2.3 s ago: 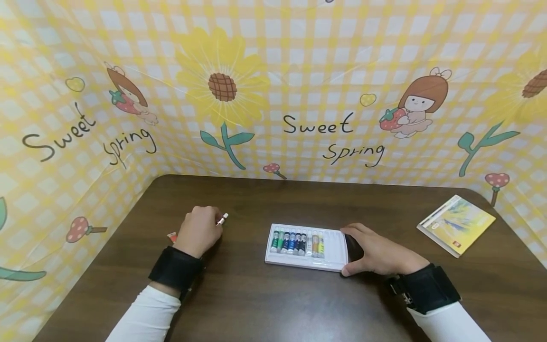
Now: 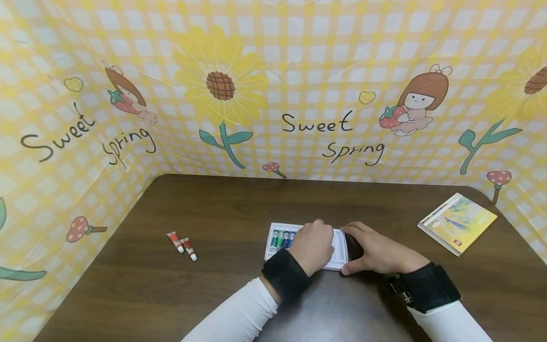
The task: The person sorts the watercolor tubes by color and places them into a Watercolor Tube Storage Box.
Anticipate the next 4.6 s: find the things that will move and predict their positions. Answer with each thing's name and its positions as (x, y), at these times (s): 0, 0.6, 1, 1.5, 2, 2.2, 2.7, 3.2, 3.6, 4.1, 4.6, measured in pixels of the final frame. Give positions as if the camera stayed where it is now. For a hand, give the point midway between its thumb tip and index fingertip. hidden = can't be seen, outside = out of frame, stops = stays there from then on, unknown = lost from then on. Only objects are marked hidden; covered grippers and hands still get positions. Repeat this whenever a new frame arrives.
red paint tube: (189, 249) (189, 249) (189, 249) (189, 249) (189, 249) (189, 249) (189, 249) (190, 250) (191, 251) (203, 246) (209, 244)
left hand: (320, 241) (319, 243) (319, 243) (321, 242) (308, 234) (300, 232) (264, 226) (209, 237) (188, 245) (198, 246) (205, 246)

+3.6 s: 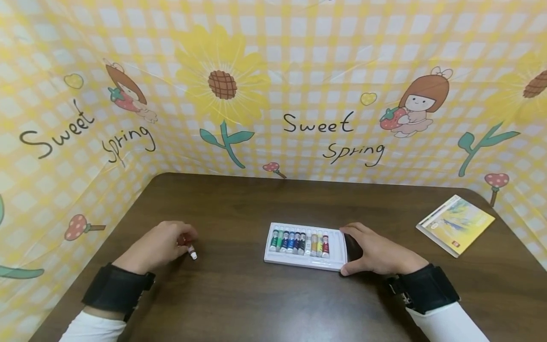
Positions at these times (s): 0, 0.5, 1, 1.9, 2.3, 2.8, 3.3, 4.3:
red paint tube: (191, 250) (203, 246) (209, 244) (207, 239) (207, 240) (205, 240) (208, 237) (299, 234)
left hand: (188, 244) (198, 245) (205, 245) (200, 241) (200, 242) (200, 243) (203, 240) (290, 234)

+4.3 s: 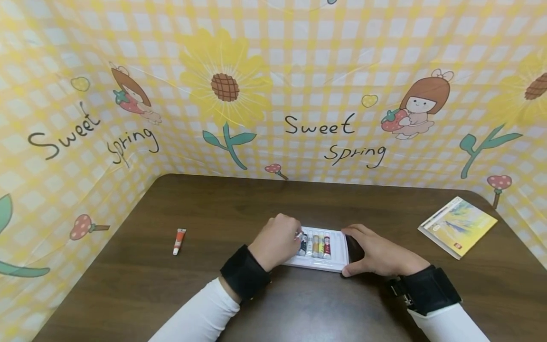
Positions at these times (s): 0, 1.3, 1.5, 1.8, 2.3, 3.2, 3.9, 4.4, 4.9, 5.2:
red paint tube: (300, 235) hidden hidden hidden hidden (333, 247) stops
left hand: (292, 235) (326, 243) (326, 243) (325, 243) (324, 244) (285, 221) (204, 212) (178, 232) (178, 234) (172, 234)

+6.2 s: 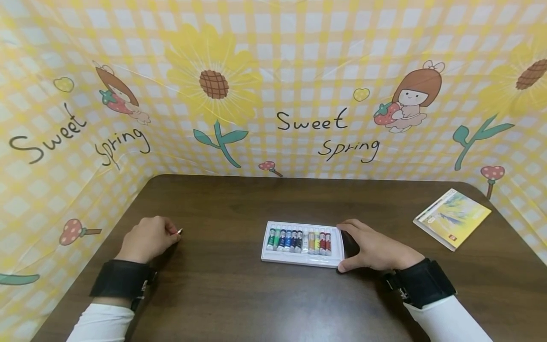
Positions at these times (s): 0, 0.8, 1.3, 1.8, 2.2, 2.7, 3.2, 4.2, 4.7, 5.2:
orange paint tube: (175, 235) (175, 239) (170, 238) (168, 238) (169, 235) (169, 234) (177, 233) (283, 227) hidden hidden
left hand: (171, 235) (167, 231) (167, 235) (163, 235) (164, 235) (164, 235) (172, 233) (275, 228) (312, 237) (324, 235)

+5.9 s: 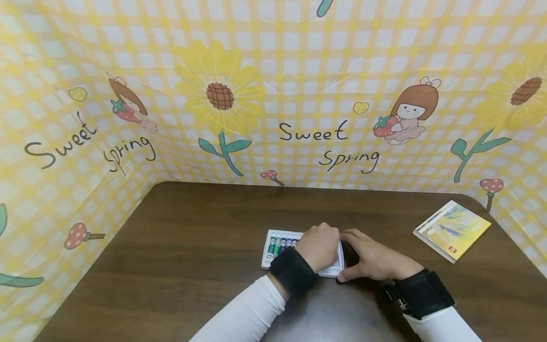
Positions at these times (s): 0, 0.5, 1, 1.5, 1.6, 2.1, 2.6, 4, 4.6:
left hand: (324, 243) (327, 244) (325, 245) (304, 233) (290, 235) (255, 244) (261, 248) stops
right hand: (326, 254) (326, 254) (326, 254) (326, 255) (326, 255) (325, 255) (326, 254) (445, 225) (439, 234)

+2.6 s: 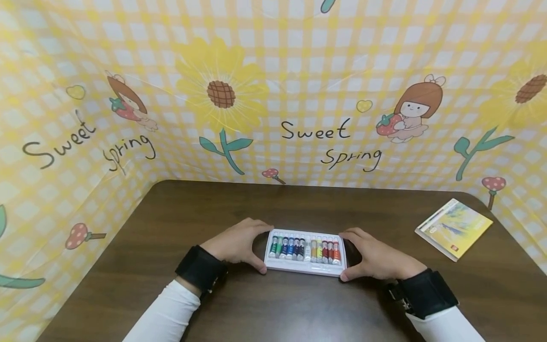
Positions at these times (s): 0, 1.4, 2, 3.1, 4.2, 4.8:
dark red paint tube: (325, 252) (325, 252) (325, 252) (322, 251) (316, 258) (308, 266)
red paint tube: (331, 253) (331, 253) (331, 253) (328, 251) (322, 258) (314, 266)
orange paint tube: (337, 253) (337, 253) (337, 253) (334, 251) (328, 258) (320, 266)
white plastic paint tray: (306, 253) (306, 253) (306, 253) (303, 252) (295, 259) (287, 267)
yellow cardboard paint box sleeve: (454, 229) (453, 229) (448, 233) (415, 259) (381, 271) (370, 274)
left hand: (263, 247) (263, 246) (263, 247) (263, 246) (255, 257) (246, 266)
right hand: (328, 253) (447, 224) (441, 233) (395, 257) (359, 270) (348, 273)

